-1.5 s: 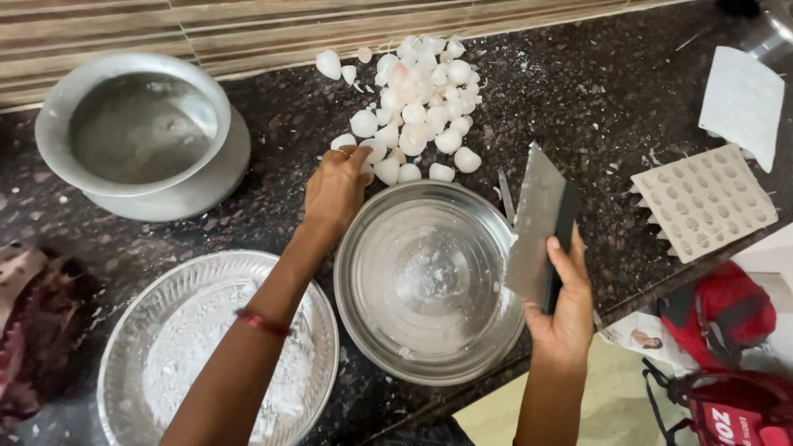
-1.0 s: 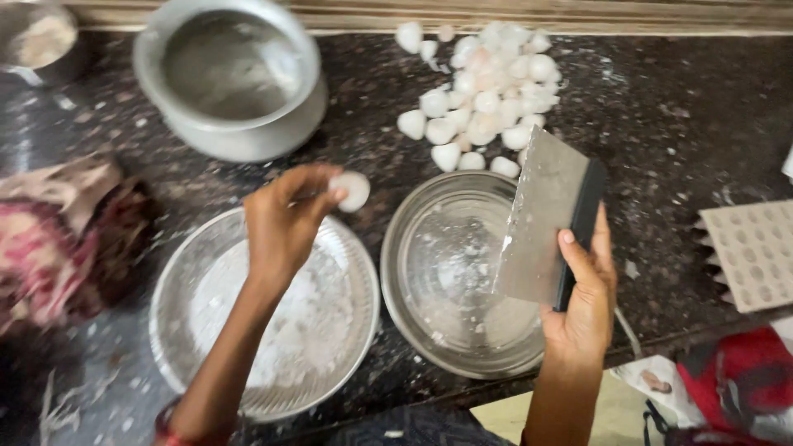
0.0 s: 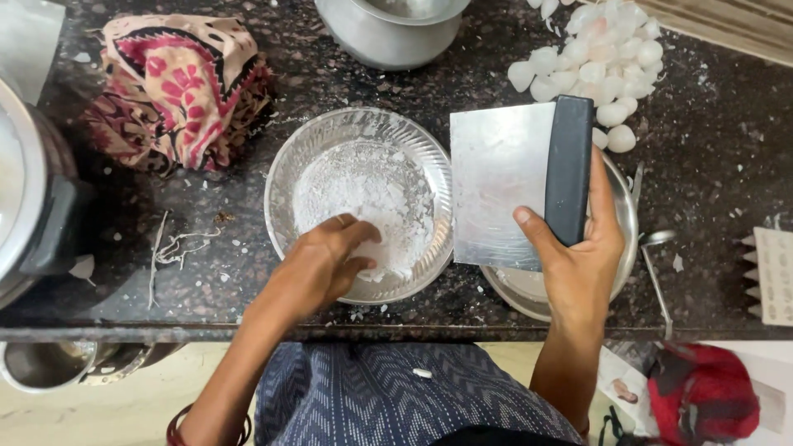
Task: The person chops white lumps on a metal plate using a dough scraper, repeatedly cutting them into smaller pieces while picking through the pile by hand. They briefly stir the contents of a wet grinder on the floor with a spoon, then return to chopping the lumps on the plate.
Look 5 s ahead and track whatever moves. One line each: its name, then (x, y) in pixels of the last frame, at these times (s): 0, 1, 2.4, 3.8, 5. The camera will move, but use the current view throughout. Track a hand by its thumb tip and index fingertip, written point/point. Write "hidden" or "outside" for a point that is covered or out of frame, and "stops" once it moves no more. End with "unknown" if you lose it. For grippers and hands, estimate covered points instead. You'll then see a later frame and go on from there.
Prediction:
steel dough scraper with dark handle: (520, 183) (507, 191) (396, 151) (373, 162) (397, 153)
white rounded lump: (368, 249) (373, 217) (372, 208) (370, 214) (366, 207)
left hand: (351, 262)/(373, 243) (367, 222)/(379, 207) (368, 220)/(368, 206) (363, 217)/(363, 201) (359, 217)/(359, 201)
right hand: (516, 211)/(583, 141) (502, 216)/(571, 157) (416, 179)/(431, 123) (398, 188)/(418, 132) (420, 174)/(442, 98)

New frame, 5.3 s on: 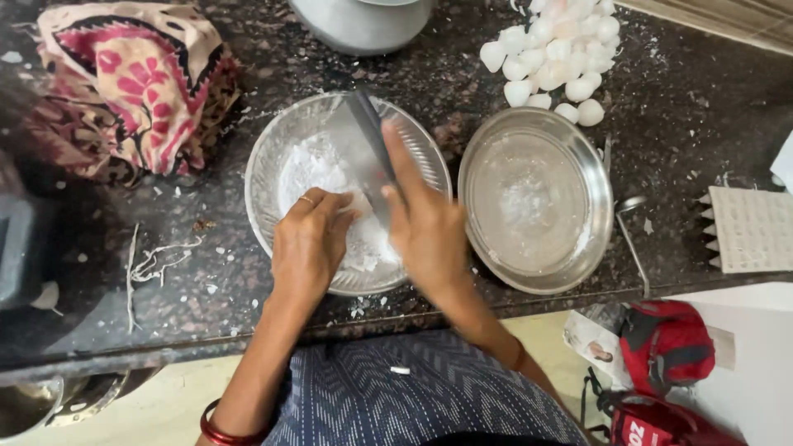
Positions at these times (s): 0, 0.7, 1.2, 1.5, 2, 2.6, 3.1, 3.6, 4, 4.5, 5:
steel dough scraper with dark handle: (363, 154) (372, 155) (485, 162) (472, 169) (415, 148) (378, 163) (378, 162) (387, 159) (420, 132) (451, 117) (490, 113)
white rounded lump: (356, 202) (353, 204) (360, 206) stops
left hand: (347, 213)/(344, 197) (344, 216)/(341, 198) (355, 215)/(362, 193) (372, 223)/(361, 206) (363, 221)/(357, 208) (362, 220)/(357, 206) stops
right hand: (409, 181)/(429, 128) (392, 185)/(401, 118) (487, 187)/(509, 151) (478, 192)/(536, 120) (431, 174)/(470, 101) (404, 180)/(423, 120) (408, 177)/(422, 115) (416, 177)/(443, 109) (418, 183)/(441, 117) (448, 163)/(498, 89) (464, 150)/(511, 84)

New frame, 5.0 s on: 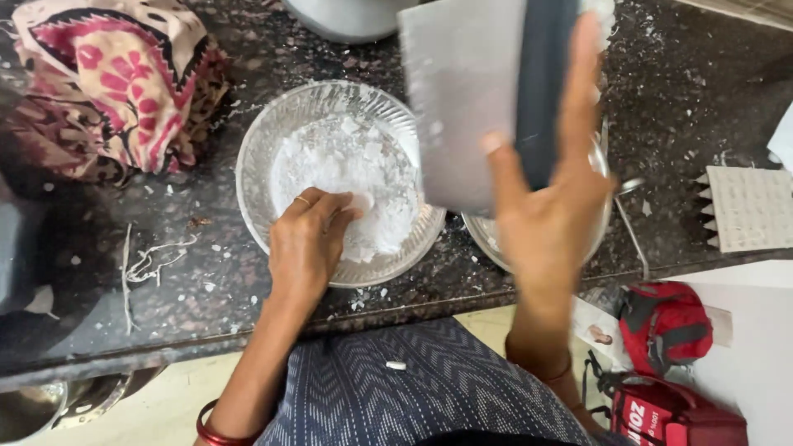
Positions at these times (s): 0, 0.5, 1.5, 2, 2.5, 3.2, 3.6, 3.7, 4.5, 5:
steel dough scraper with dark handle: (489, 97) (454, 119) (440, 185) (423, 154) (377, 140) (386, 143) (387, 152) (402, 143) (460, 105) (485, 94)
left hand: (352, 212)/(348, 197) (353, 214)/(347, 199) (362, 190)/(368, 181) (360, 213)/(354, 194) (350, 211)/(355, 201) (354, 211)/(356, 200) (353, 212)/(356, 201) (354, 212)/(356, 201) (352, 212)/(352, 203) (353, 213)/(360, 198)
right hand: (462, 137)/(511, 65) (467, 145)/(507, 60) (461, 231)/(477, 153) (433, 184)/(479, 95) (387, 166)/(415, 85) (399, 173)/(436, 150) (404, 181)/(426, 119) (412, 169)/(456, 86) (442, 138)/(526, 76) (452, 143)/(545, 93)

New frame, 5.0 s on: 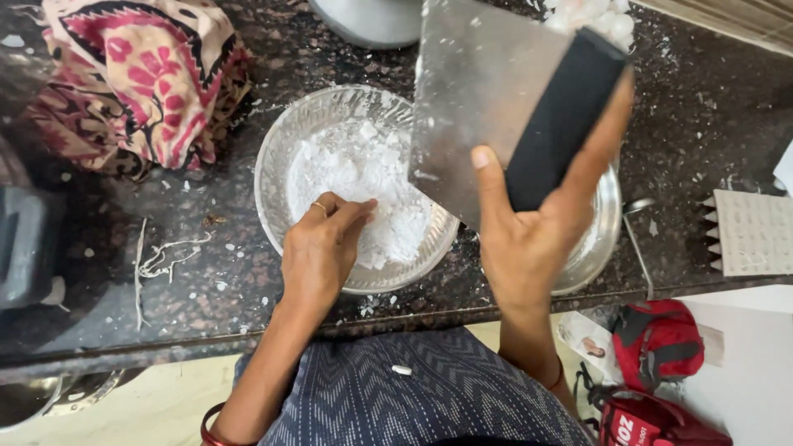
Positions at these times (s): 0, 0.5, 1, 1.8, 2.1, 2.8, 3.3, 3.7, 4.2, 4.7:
steel dough scraper with dark handle: (511, 109) (535, 108) (430, 148) (498, 116) (462, 143) (441, 175) (525, 144) (482, 161) (440, 170) (453, 153)
white rounded lump: (370, 211) (370, 208) (369, 213) (372, 213) (371, 217) (374, 228) (373, 213) stops
left hand: (363, 217)/(371, 202) (363, 218)/(367, 204) (361, 219)/(365, 207) (365, 218)/(363, 206) (364, 217)/(365, 204) (373, 234)/(373, 217) (372, 221)/(373, 205) (371, 213)/(365, 204) (374, 222)/(380, 204) (375, 223)/(372, 208)
right hand: (471, 155)/(572, 113) (460, 160)/(547, 114) (422, 169)/(493, 104) (459, 160)/(561, 129) (450, 165)/(529, 114) (438, 191)/(508, 117) (505, 169)/(618, 113) (473, 181)/(558, 114) (438, 189)/(501, 118) (450, 174)/(528, 100)

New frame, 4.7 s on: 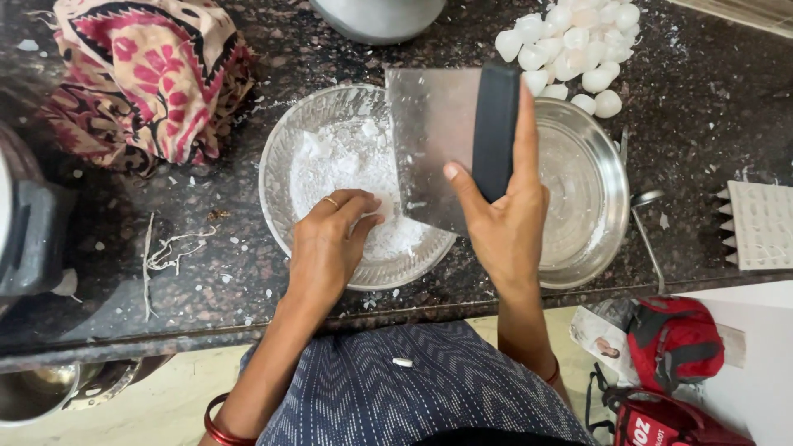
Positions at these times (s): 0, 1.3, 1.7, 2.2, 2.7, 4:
steel dough scraper with dark handle: (451, 146) (428, 148) (427, 150) (460, 141) (394, 187) (366, 163)
small steel ladle: (646, 238) (646, 238) (646, 238) (646, 238) (646, 238) (681, 162)
left hand: (377, 218)/(374, 204) (368, 214)/(365, 207) (370, 214)/(367, 203) (374, 219)/(373, 194) (365, 237)/(367, 220) (312, 399)/(309, 388)
right hand: (448, 167)/(523, 92) (427, 163)/(490, 91) (427, 167)/(491, 93) (457, 157)/(533, 89) (431, 190)/(458, 146) (681, 199)/(685, 203)

